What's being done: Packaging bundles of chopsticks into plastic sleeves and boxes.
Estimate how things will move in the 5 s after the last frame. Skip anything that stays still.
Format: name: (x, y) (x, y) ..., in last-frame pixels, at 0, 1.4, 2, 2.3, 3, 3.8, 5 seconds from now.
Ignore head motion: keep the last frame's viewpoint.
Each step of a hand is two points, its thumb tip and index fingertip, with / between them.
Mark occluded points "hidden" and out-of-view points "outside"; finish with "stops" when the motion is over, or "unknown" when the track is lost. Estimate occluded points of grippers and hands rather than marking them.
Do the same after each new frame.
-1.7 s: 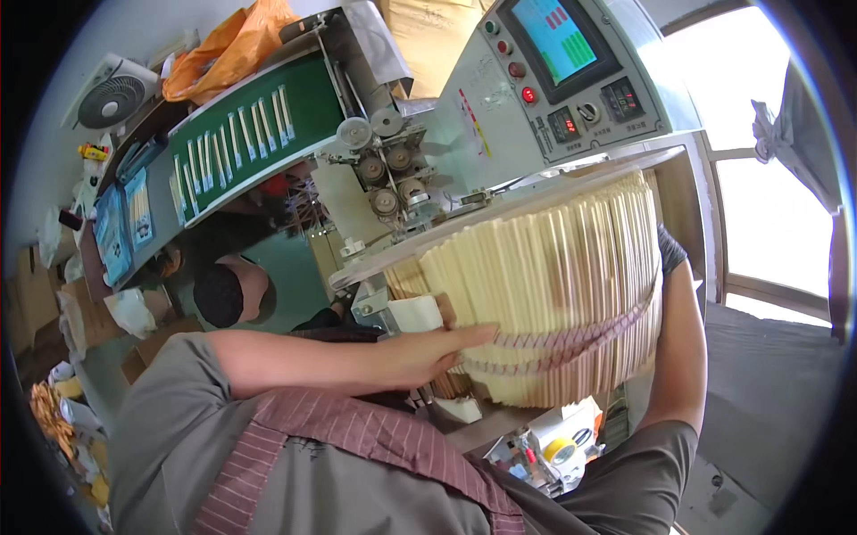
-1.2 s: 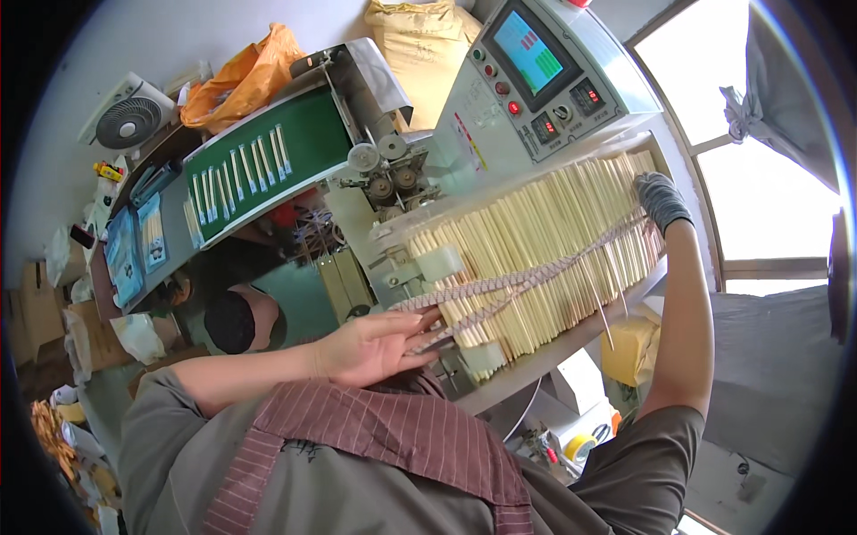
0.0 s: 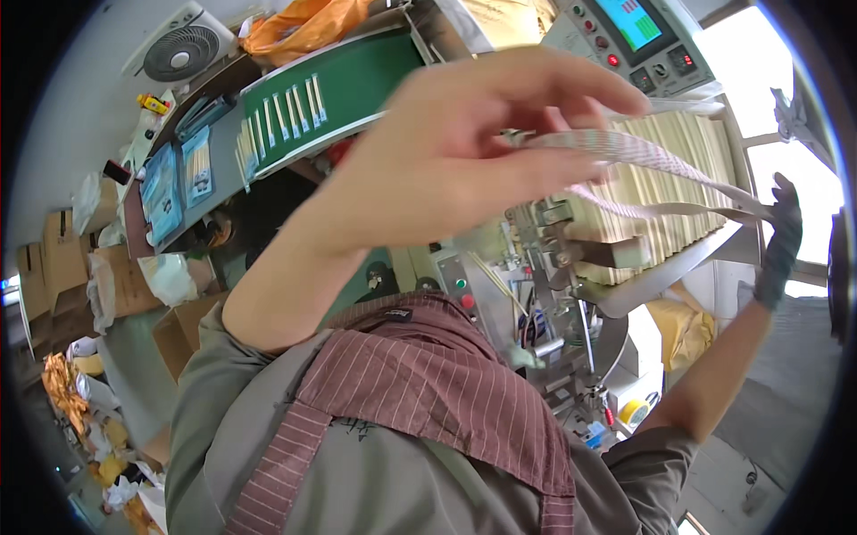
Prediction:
pink striped strap: (656, 167) hidden (417, 187) stops
bunch of wrapped chopsticks: hidden (263, 153) (238, 159) (235, 159) (228, 198) (211, 189) (210, 216)
left hand: (576, 165)/(614, 95) (270, 164)/(245, 151) (244, 164)/(222, 158) (210, 167)/(204, 167) (219, 188)/(217, 177) (220, 202)/(226, 181) (166, 219)/(164, 222)
right hand: (777, 204)/(779, 177) (349, 149)/(360, 131) (268, 153)/(285, 145) (269, 145)/(286, 140) (229, 184)/(234, 179) (192, 194)/(203, 157) (201, 191)/(203, 195)

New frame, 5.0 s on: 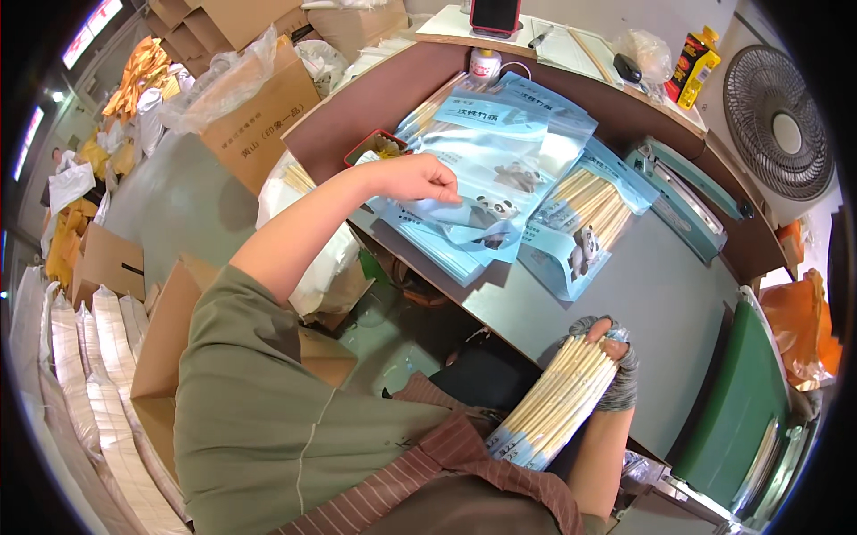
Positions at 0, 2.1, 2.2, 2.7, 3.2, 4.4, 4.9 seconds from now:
bunch of wrapped chopsticks: (560, 399) (583, 392) (606, 403) (706, 343) hidden (630, 291) (647, 253)
blue panda bag: (475, 174) (596, 379) (610, 394) (735, 314) (717, 342) (630, 300) (645, 272)
blue panda bag: hidden (571, 226) (571, 226) (571, 226) (571, 226) (579, 230) (509, 162)
left hand: (452, 206)/(439, 201) (496, 425)/(517, 415) (560, 409)/(577, 405) (773, 224)/(780, 239) (682, 321)/(705, 284) (563, 263)/(517, 214) (429, 131)/(429, 88)
right hand: (614, 343)/(593, 338) (569, 444)/(578, 430) (604, 456)/(619, 437) (801, 323)/(794, 323) (787, 316)/(784, 296) (660, 300)/(662, 300) (698, 257)/(688, 257)

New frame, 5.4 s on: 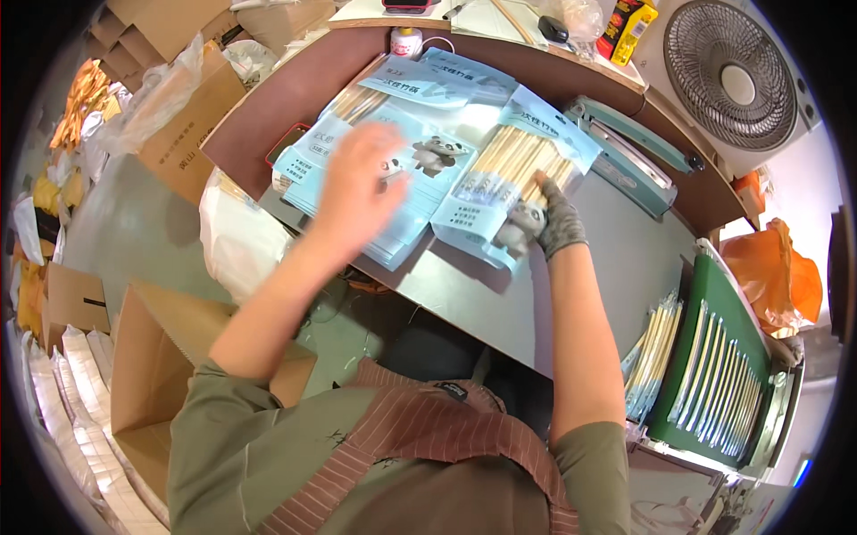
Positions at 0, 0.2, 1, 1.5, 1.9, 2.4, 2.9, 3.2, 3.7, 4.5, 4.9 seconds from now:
bunch of wrapped chopsticks: (512, 171) (534, 192) hidden hidden hidden hidden hidden hidden hidden hidden hidden
filled blue panda bag: (526, 219) (516, 232) (378, 378) (184, 412) (239, 397) (253, 397) (253, 396) (244, 393) hidden hidden hidden
blue panda bag: (516, 178) (533, 212) (390, 351) (175, 404) (239, 394) (253, 393) (254, 390) (243, 391) hidden hidden hidden
bunch of wrapped chopsticks: (652, 358) (652, 358) (652, 358) (652, 358) (652, 358) (652, 358) (652, 358) (652, 358) (652, 358) (655, 347) (612, 291)
left hand: (401, 177)/(402, 135) (519, 268)/(514, 213) (308, 426)/(322, 315) (159, 407)/(167, 394) (232, 404)/(220, 398) (251, 398)/(245, 392) (248, 391)/(227, 402) (271, 368)/(255, 351) (157, 344)/(160, 323) (659, 325)/(650, 280) (608, 290)/(603, 225)
right hand: (539, 175)/(535, 179) (559, 204)/(541, 202) (482, 339)/(442, 323) (140, 310)/(158, 302) (255, 237)/(277, 213) (304, 239)/(319, 215) (341, 235)/(363, 210) (335, 249)/(362, 218) (539, 410)/(535, 415) (605, 369)/(639, 359) (622, 397)/(632, 368)

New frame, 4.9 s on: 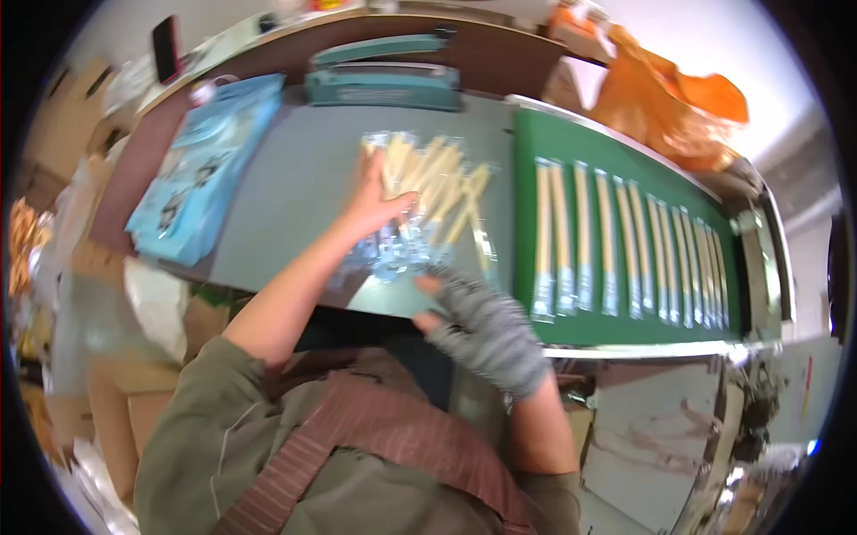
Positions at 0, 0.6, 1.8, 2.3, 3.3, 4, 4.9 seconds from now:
blue panda bag: (190, 167) (190, 167) (190, 167) (190, 167) (208, 188) (309, 198) (374, 193)
bunch of wrapped chopsticks: (408, 203) (357, 204) (319, 135) (291, 288) (302, 330) (325, 315) (350, 276)
left hand: (419, 205)/(387, 148) (367, 212)/(351, 159) (319, 183)/(315, 92) (314, 290)/(350, 284) (203, 211)/(187, 219) (318, 242)/(321, 234) (295, 273)/(298, 250)
right hand: (445, 310)/(447, 272) (622, 277)/(656, 255) (294, 159)/(352, 100) (307, 215)/(316, 183) (316, 248)/(316, 248) (325, 240)/(319, 243) (420, 298)/(434, 262)

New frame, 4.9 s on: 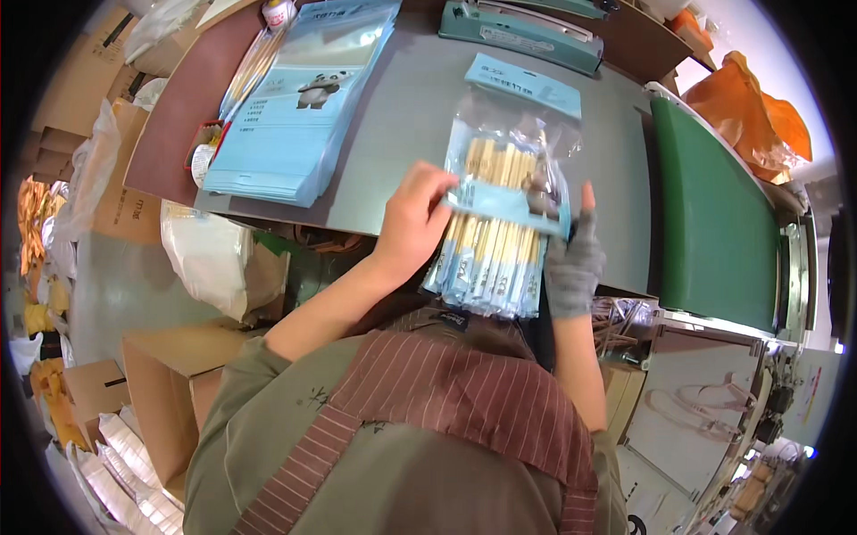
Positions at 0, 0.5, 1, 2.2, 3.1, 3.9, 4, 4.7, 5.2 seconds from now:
blue panda bag: (516, 140) (559, 101) (497, 54) hidden (456, 131) stops
bunch of wrapped chopsticks: (493, 225) (528, 132) (497, 60) hidden (451, 123) stops
handful of chopsticks with torn wrappers: hidden hidden hidden hidden (612, 382) (469, 426) (477, 392) (607, 253) (588, 240)
left hand: (445, 220)/(455, 194) (465, 3)/outside (360, 25)/(405, 13) (509, 256)/(511, 243) (595, 373)/(643, 343) (516, 398)/(479, 378) (522, 363)/(496, 345) (621, 264)/(621, 274) (601, 279)/(607, 285)
right hand: (558, 252)/(573, 218) (712, 132)/(685, 109) (607, 76)/(587, 64) (578, 342)/(579, 352) (582, 407)/(573, 391) (517, 473)/(520, 456) (521, 464)/(517, 449) (573, 318)/(552, 297) (567, 308)/(548, 308)

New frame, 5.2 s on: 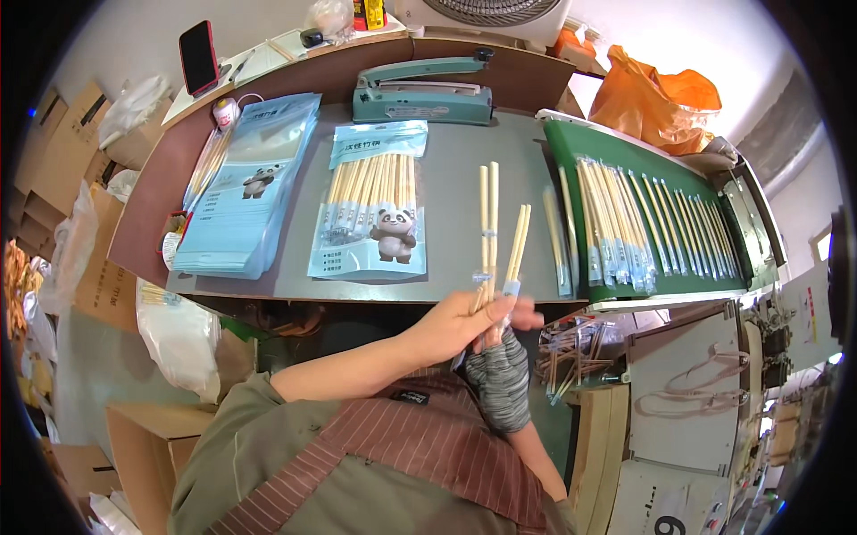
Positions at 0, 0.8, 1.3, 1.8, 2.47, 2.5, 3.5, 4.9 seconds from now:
handful of chopsticks with torn wrappers: (495, 261) (490, 268) (490, 285) (483, 275) (485, 287) (489, 284) (492, 308) (633, 318)
left hand: (509, 288)/(524, 295) (502, 273)/(519, 287) (503, 282)/(522, 304) (491, 259)/(514, 273) (492, 280)/(504, 299) (496, 286)/(507, 306) (488, 320)/(500, 359) (476, 281)/(480, 298)
right hand: (495, 329)/(478, 333) (556, 283)/(534, 275) (544, 238)/(525, 252) (497, 332)/(492, 313) (530, 243)/(523, 246) (537, 237)/(529, 240) (544, 231)/(532, 242) (683, 292)/(676, 284)

